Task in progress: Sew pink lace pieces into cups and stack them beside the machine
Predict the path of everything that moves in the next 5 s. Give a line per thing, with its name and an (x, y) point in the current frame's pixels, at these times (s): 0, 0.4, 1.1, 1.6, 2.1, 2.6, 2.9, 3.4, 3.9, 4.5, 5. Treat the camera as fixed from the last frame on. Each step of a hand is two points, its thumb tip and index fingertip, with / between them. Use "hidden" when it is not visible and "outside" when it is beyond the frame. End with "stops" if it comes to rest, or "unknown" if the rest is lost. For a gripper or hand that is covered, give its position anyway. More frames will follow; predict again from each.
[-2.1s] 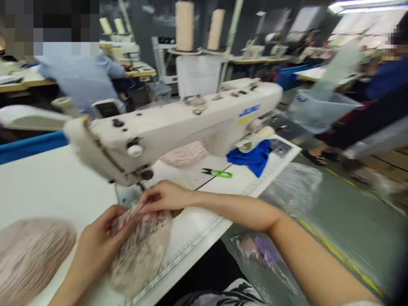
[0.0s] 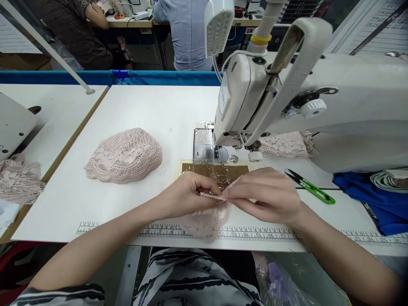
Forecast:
pink lace cup piece: (208, 216) (217, 199) (219, 189) (220, 188) (220, 187) (220, 184) (222, 183) (217, 172) (223, 164) (219, 171) (217, 168)
left hand: (222, 199)/(224, 202) (214, 179)/(212, 166) (217, 177)/(224, 167) (218, 176)/(221, 163) (218, 175)/(221, 163) (219, 173)/(221, 160) (219, 171)/(222, 159) (206, 198)/(209, 193) (220, 171)/(216, 171) (216, 181)/(209, 183) (211, 182)/(220, 175)
right hand: (230, 194)/(226, 200) (220, 165)/(218, 168) (227, 163)/(222, 159) (228, 164)/(223, 158) (229, 162)/(223, 157) (227, 160)/(223, 154) (226, 159)/(223, 153) (238, 186)/(238, 190) (236, 164)/(234, 170) (230, 176)/(225, 180) (231, 178)/(224, 181)

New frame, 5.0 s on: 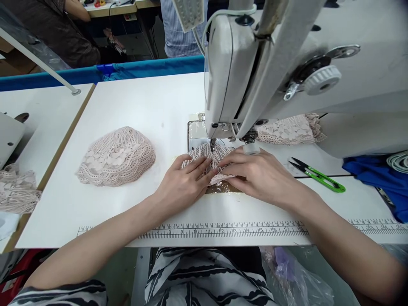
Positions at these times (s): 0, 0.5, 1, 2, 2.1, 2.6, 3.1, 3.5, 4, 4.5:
pink lace cup piece: (213, 163) (215, 155) (214, 151) (211, 155) (211, 154) (211, 147) (208, 145) (207, 144) (207, 141) (203, 137)
left hand: (207, 179)/(217, 170) (206, 168)/(217, 160) (209, 164)/(216, 153) (205, 174)/(216, 168) (205, 173)/(216, 167) (206, 165)/(215, 159) (215, 180)/(217, 167) (213, 176)/(216, 165) (211, 171)/(216, 158) (212, 167)/(213, 154)
right hand: (228, 173)/(221, 177) (227, 164)/(220, 169) (226, 159)/(218, 158) (225, 167)/(219, 171) (224, 167)/(219, 170) (224, 159)/(218, 161) (222, 162)/(218, 160) (222, 162)/(218, 156) (221, 159)/(216, 150) (222, 156)/(216, 147)

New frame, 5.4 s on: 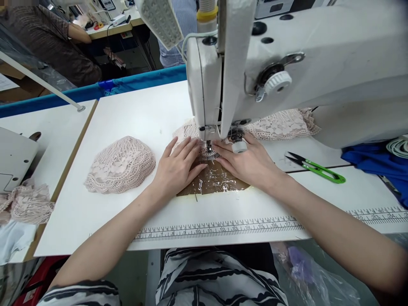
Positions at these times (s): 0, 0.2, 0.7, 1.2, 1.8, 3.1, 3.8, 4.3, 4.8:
pink lace cup piece: (198, 138) (190, 150) (206, 174) (214, 173) (216, 173) (216, 162) (216, 165) (216, 163) (215, 158)
left hand: (206, 165)/(205, 147) (203, 167)/(199, 157) (202, 164)/(207, 158) (209, 170)/(213, 158) (211, 172)/(213, 158) (205, 173)/(209, 172) (204, 176)/(214, 165) (204, 171)/(213, 161) (202, 163)/(212, 156)
right hand: (219, 155)/(215, 153) (225, 155)/(218, 157) (225, 165)/(211, 163) (225, 159)/(219, 156) (223, 158)/(219, 152) (216, 189)/(214, 166) (228, 170)/(220, 176) (231, 169)/(221, 172) (226, 159)/(219, 159)

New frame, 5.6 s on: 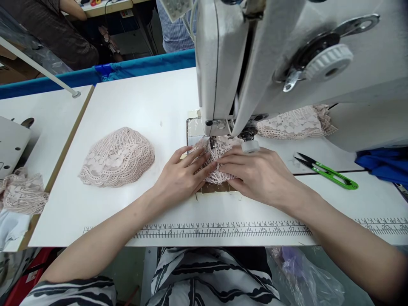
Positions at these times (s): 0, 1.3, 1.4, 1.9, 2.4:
pink lace cup piece: (217, 159) (210, 148) (212, 145) (209, 145) (208, 140)
left hand: (206, 173)/(216, 162) (204, 166)/(216, 158) (204, 164)/(215, 156) (208, 173)/(215, 164) (209, 169)/(214, 158)
right hand: (231, 169)/(221, 171) (227, 159)/(217, 159) (228, 158)/(218, 158) (229, 162)/(217, 163) (230, 159)/(217, 159)

